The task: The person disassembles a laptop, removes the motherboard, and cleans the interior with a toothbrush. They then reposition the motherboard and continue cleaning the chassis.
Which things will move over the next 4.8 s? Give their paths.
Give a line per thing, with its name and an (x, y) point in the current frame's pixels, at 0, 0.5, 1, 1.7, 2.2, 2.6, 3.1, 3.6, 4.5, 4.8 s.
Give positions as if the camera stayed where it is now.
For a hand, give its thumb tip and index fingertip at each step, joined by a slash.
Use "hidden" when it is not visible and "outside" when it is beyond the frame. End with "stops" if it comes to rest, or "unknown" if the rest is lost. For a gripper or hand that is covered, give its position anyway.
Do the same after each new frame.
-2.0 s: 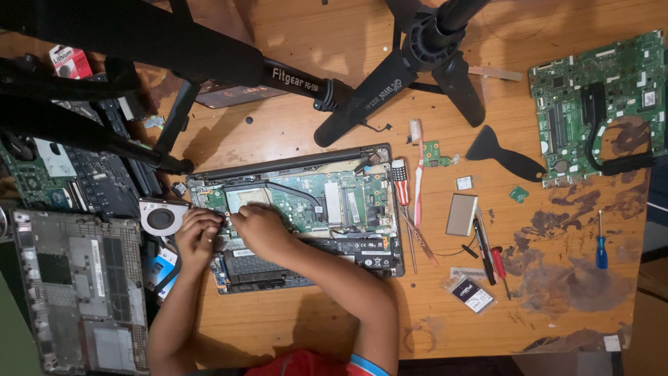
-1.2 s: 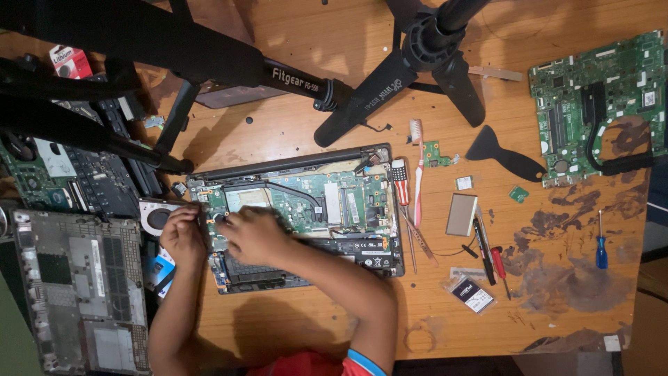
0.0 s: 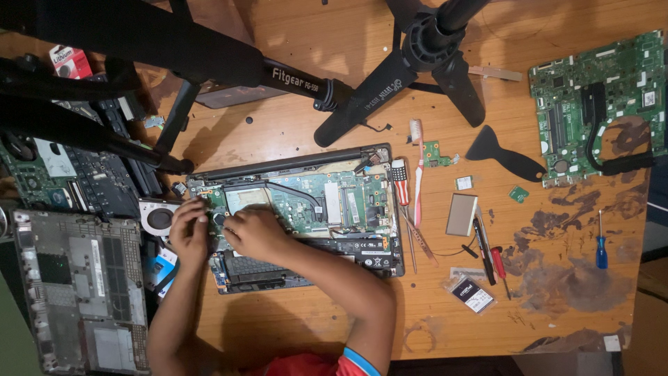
left hand: (204, 215)/(205, 213) (216, 219)/(212, 215) (217, 218)/(214, 213) (218, 221)/(217, 218) (204, 216)/(201, 210) (208, 215)/(206, 210) (215, 215)/(213, 210) stops
right hand: (224, 231)/(230, 230) (235, 239)/(233, 232) (225, 228)/(221, 222) (223, 232)/(225, 226) (230, 231)/(237, 229) (237, 233)/(240, 230) (238, 233)/(238, 226) (238, 234)/(238, 228) (233, 229)/(233, 223) (234, 229)/(235, 223)

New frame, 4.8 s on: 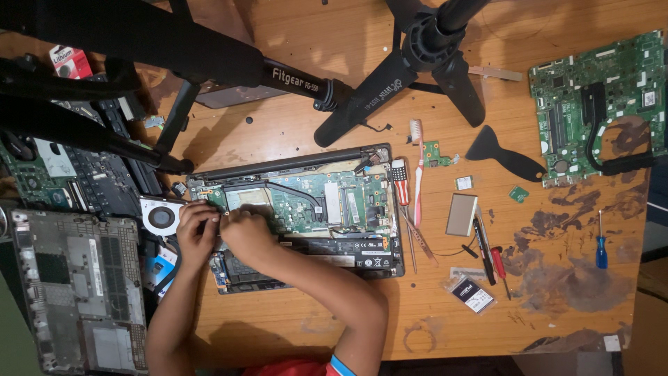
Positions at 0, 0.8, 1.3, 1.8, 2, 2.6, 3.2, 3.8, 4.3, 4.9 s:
left hand: (215, 216)/(215, 215) (215, 219)/(218, 216) (220, 227)/(219, 223) (213, 237)/(216, 232) (217, 235)/(216, 232) (214, 234)/(215, 232) (211, 218)/(212, 216) stops
right hand: (234, 229)/(235, 224) (233, 224)/(232, 220) (228, 235)/(234, 228) (218, 240)/(224, 236) (220, 244)/(225, 241) (221, 243)/(224, 239) (235, 232)/(236, 228) (233, 229)/(233, 225) stops

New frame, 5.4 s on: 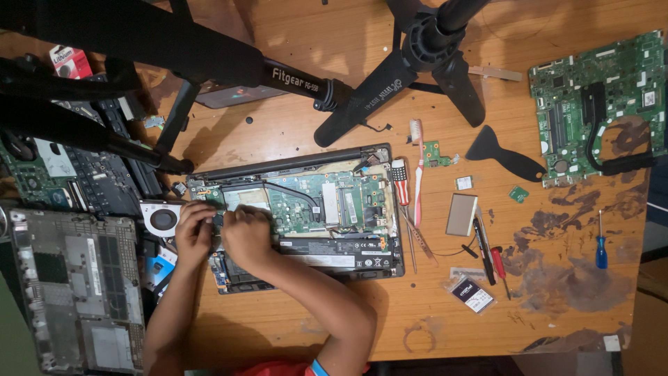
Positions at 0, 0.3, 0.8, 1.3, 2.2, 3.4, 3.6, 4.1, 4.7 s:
left hand: (210, 219)/(214, 213) (209, 219)/(215, 212) (209, 218)/(214, 212) (213, 229)/(217, 223) (213, 227)/(215, 226) (201, 223)/(207, 211) (201, 224)/(212, 214) (202, 225)/(212, 216) (209, 235)/(212, 219)

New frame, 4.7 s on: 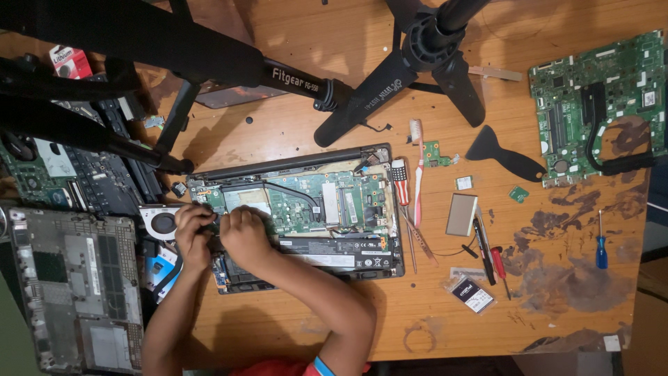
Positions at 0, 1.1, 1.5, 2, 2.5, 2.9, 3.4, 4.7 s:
left hand: (209, 235)/(212, 219) (209, 231)/(213, 220) (208, 229)/(213, 217) (214, 226)/(213, 218) (187, 229)/(188, 223) (146, 244)/(128, 244) (139, 254)/(129, 255) (230, 230)/(227, 214)
right hand: (230, 229)/(233, 225) (233, 227)/(234, 222) (259, 225)/(256, 223) (262, 236)/(257, 229) (257, 224)/(257, 222) (259, 221)/(259, 219) (258, 222)/(259, 220) (338, 235)/(337, 233)

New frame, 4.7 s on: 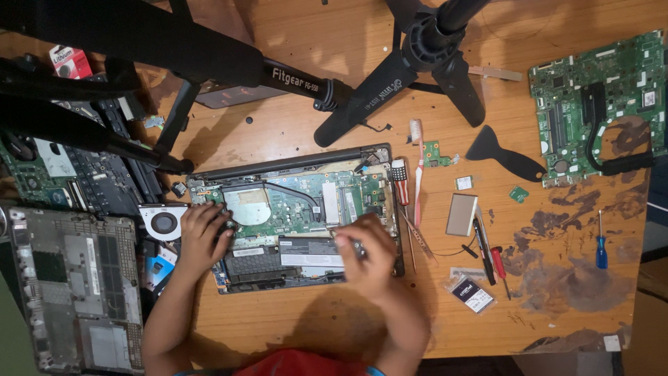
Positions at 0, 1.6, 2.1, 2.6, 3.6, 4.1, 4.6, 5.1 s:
left hand: (231, 229)/(228, 214) (232, 228)/(228, 214) (232, 228)/(229, 214) (282, 278)/(280, 247) stops
right hand: (339, 235)/(338, 233) (347, 228)/(347, 221) (335, 248)/(322, 244) (335, 258)/(327, 257) (345, 241)/(343, 233) (345, 221)/(344, 217) (316, 238)/(315, 229) (313, 243)/(315, 237)

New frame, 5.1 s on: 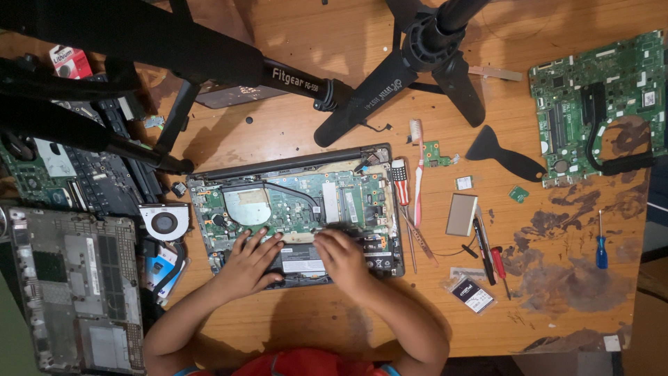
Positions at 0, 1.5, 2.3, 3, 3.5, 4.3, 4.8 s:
right hand: (313, 243)/(315, 237) (325, 235)/(327, 233) (324, 240)/(324, 227) (359, 228)/(363, 224) (368, 227)/(359, 218) (363, 234)/(366, 229) (398, 212)/(399, 209)

